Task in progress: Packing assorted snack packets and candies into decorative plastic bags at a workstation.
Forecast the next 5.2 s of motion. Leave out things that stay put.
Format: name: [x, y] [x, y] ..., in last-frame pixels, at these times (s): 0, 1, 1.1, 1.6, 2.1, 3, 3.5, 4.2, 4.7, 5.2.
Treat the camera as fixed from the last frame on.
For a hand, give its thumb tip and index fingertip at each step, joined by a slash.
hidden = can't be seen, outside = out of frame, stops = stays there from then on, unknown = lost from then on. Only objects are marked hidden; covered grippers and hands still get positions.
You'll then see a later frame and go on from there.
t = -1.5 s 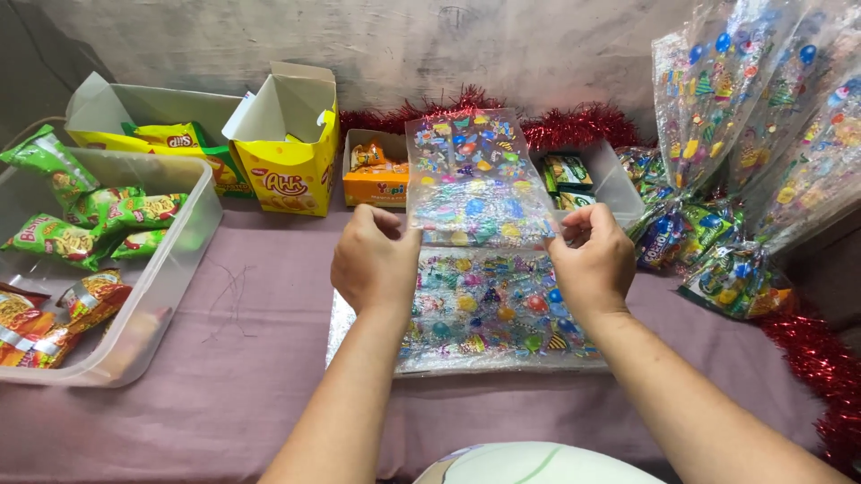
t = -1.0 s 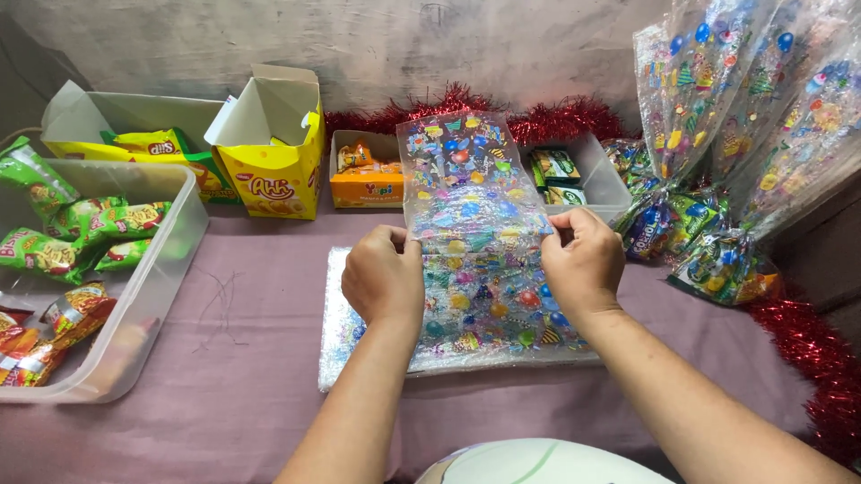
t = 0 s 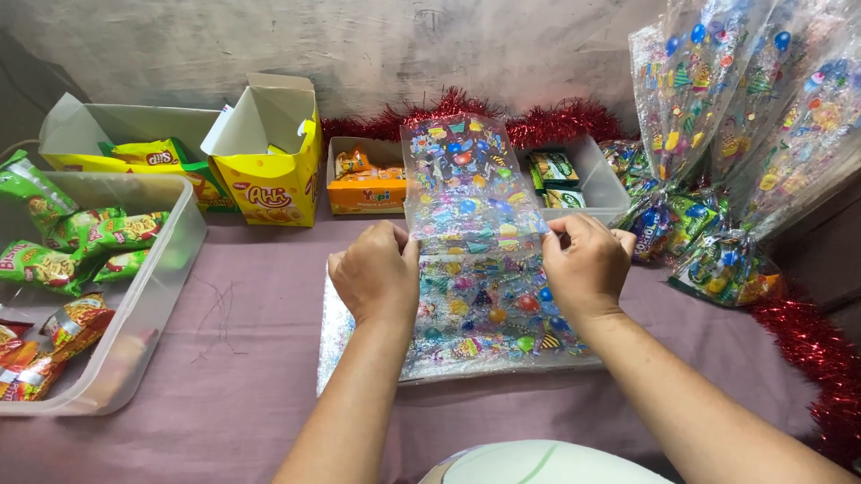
left hand: [411, 246]/[406, 251] [416, 241]/[405, 252] [416, 246]/[409, 253] [414, 247]/[410, 252] [404, 237]/[387, 243] [408, 235]/[393, 239] [421, 235]/[404, 249] [413, 258]/[397, 235] [413, 243]/[414, 245] [417, 271]/[417, 267]

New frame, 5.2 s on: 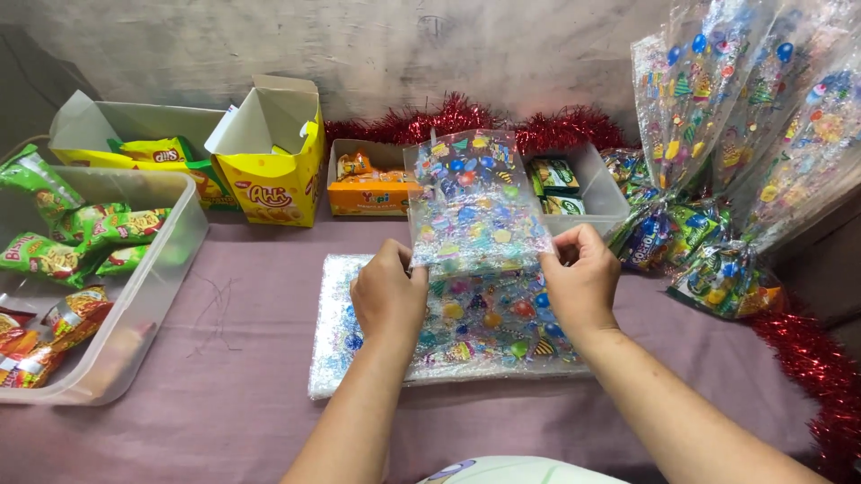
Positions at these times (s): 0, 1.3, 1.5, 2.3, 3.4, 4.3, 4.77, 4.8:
clear balloon-print plastic bag: [476, 202] [465, 197] [463, 196] [468, 195] [469, 201] [464, 181] stops
left hand: [413, 274]/[413, 270] [408, 248]/[408, 251] [406, 242]/[408, 244] [408, 236]/[397, 237] [413, 251]/[410, 253] [405, 242]/[402, 241] stops
right hand: [549, 253]/[554, 253] [534, 245]/[535, 246] [530, 243]/[529, 238] [538, 240]/[551, 234] [529, 263]/[541, 233] [537, 250]/[555, 232] [538, 242]/[551, 232] [539, 242]/[551, 232]

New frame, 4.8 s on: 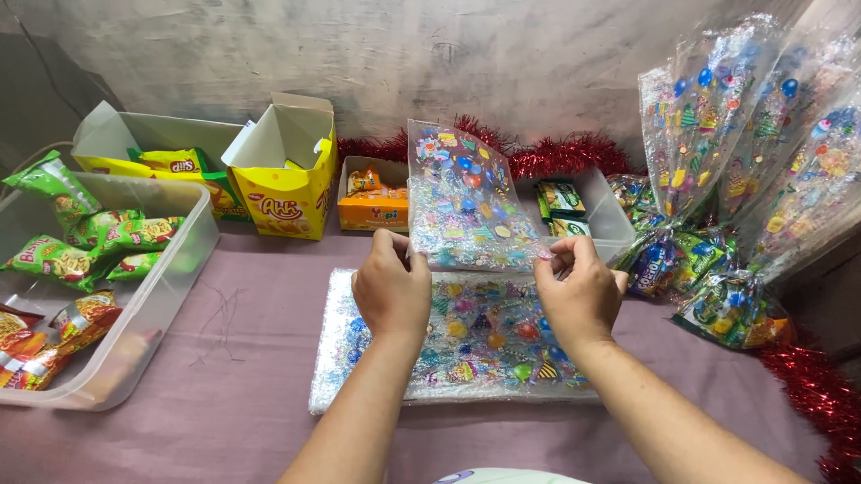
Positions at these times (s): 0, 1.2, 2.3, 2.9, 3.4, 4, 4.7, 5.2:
clear balloon-print plastic bag: [468, 199] [469, 213] [473, 214] [463, 213] [470, 223] [467, 223] [474, 227] [489, 235]
left hand: [414, 255]/[411, 253] [415, 260]/[414, 264] [414, 252]/[406, 262] [395, 245]/[379, 242] [405, 260]/[400, 274] [406, 253]/[382, 248] [420, 258]/[421, 259] [434, 273]/[426, 224]
right hand: [545, 265]/[557, 255] [541, 259]/[551, 264] [541, 264]/[548, 262] [531, 257]/[551, 248] [535, 268]/[544, 271] [537, 263]/[550, 263] [544, 256]/[543, 253] [562, 253]/[562, 241]

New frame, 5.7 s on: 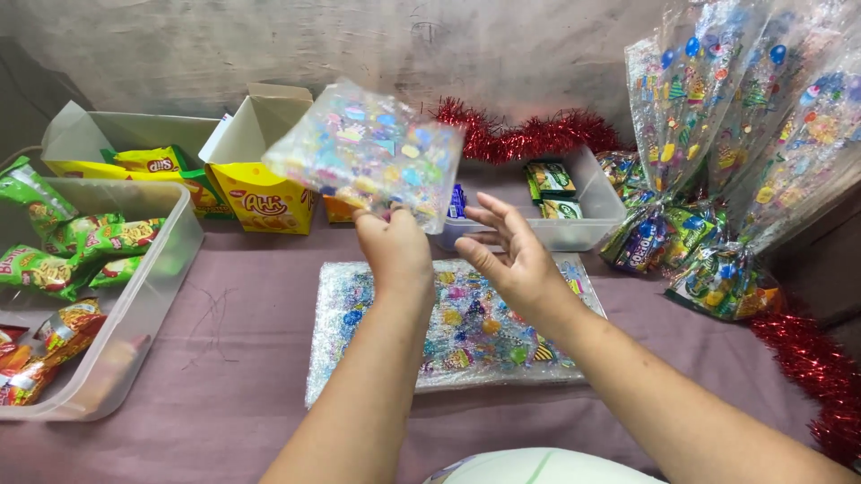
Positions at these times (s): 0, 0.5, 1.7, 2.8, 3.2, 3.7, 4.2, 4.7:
clear balloon-print plastic bag: [370, 152] [447, 204] [475, 210] [474, 208] [468, 190] [464, 209] stops
left hand: [403, 212]/[378, 198] [492, 222]/[469, 232] [431, 263]/[424, 246] [407, 243]/[396, 222] [397, 236]/[391, 226] [395, 234]/[392, 222] [407, 247]/[405, 246] [402, 249]/[403, 246]
right hand: [457, 242]/[477, 197] [499, 230]/[515, 189] [543, 249]/[556, 238] [540, 243]/[557, 218] [538, 239]/[555, 215] [534, 243]/[539, 223] [532, 247]/[535, 245] [532, 248]/[529, 240]

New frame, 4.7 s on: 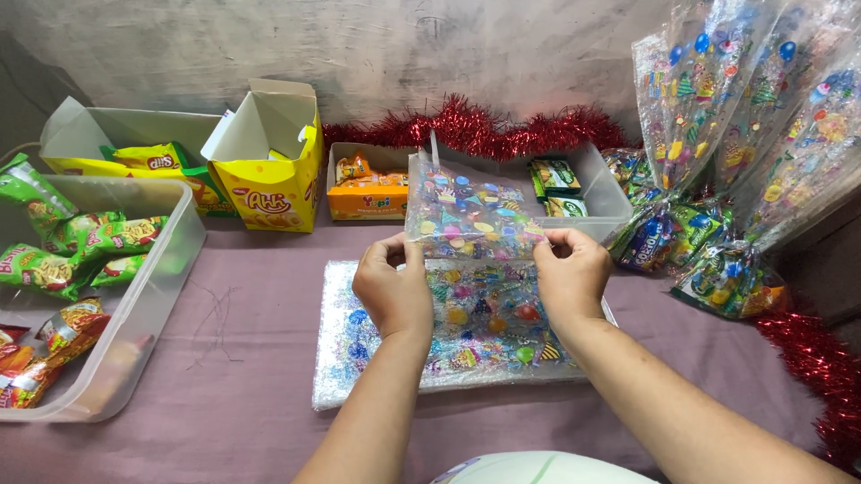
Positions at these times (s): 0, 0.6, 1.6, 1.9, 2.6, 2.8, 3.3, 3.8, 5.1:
clear balloon-print plastic bag: [474, 212] [480, 211] [481, 210] [478, 214] [486, 206] [494, 191] [491, 288] [479, 301] [481, 271]
left hand: [409, 248]/[410, 245] [469, 271]/[441, 230] [468, 265]/[414, 232] [459, 266]/[416, 233] [350, 171]/[427, 204] [396, 153]/[418, 182] [441, 228]/[439, 247] [446, 205]/[433, 175] [454, 194]/[461, 193]
right hand: [539, 247]/[536, 239] [550, 249]/[557, 224] [516, 241]/[512, 254] [568, 220]/[559, 228] [551, 202]/[543, 201] [566, 163]/[556, 181] [534, 209]/[532, 187] [503, 228]/[500, 221] [559, 197]/[562, 192]

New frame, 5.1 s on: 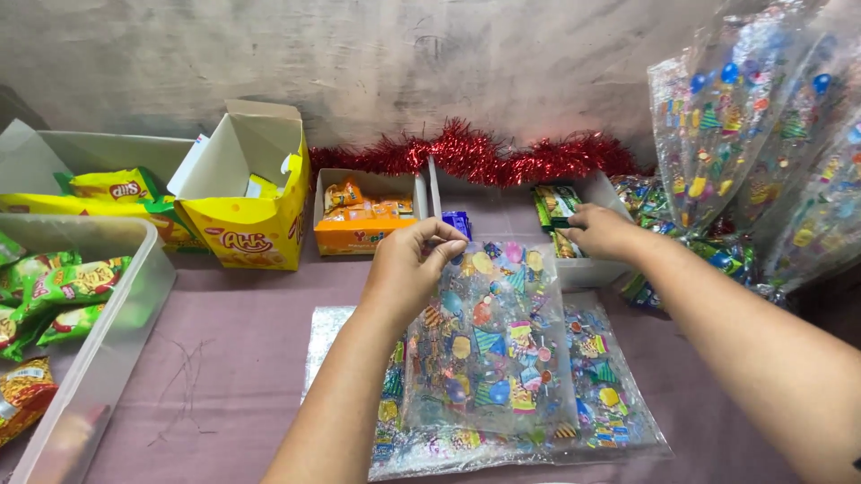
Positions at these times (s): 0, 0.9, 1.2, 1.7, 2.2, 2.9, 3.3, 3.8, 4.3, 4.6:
clear balloon-print plastic bag: [490, 336] [490, 331] [489, 322] [497, 339] [494, 341] [483, 321] [477, 316] stops
light green snack packet: [556, 203] [552, 203] [572, 180] [552, 196] [550, 285] [526, 359] [518, 349] stops
left hand: [458, 246]/[466, 244] [452, 242]/[459, 239] [460, 238]/[468, 237] [486, 253]/[487, 253] [483, 249]/[493, 242] [471, 239]/[480, 236] [463, 237]/[472, 232] stops
right hand: [567, 231]/[569, 224] [569, 220]/[569, 208] [597, 171]/[587, 160] [566, 168]/[548, 127] [544, 239]/[517, 235] [555, 197]/[540, 196] [577, 240]/[560, 234] [570, 233]/[562, 221] [560, 235]/[549, 219] [569, 236]/[548, 224]

